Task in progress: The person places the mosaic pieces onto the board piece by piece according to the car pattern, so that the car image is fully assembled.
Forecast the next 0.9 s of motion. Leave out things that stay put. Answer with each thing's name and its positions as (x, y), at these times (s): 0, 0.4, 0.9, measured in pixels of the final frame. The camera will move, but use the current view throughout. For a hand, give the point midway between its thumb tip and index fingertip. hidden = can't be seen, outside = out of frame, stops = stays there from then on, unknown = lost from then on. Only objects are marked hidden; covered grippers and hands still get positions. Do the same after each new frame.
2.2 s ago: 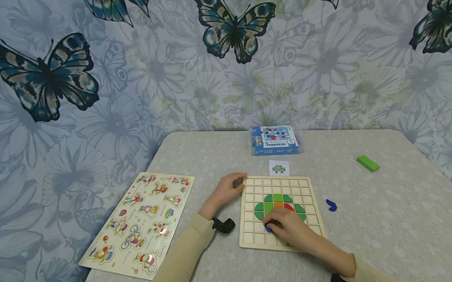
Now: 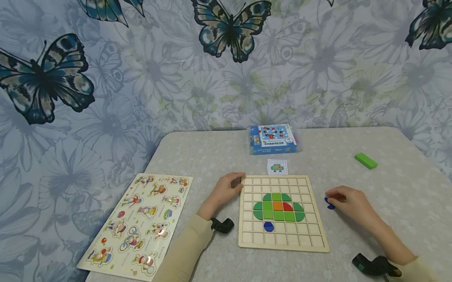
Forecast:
blue semicircle mosaic piece: (327, 201) (327, 200) (290, 224)
right hand: (321, 197) (318, 199) (283, 224)

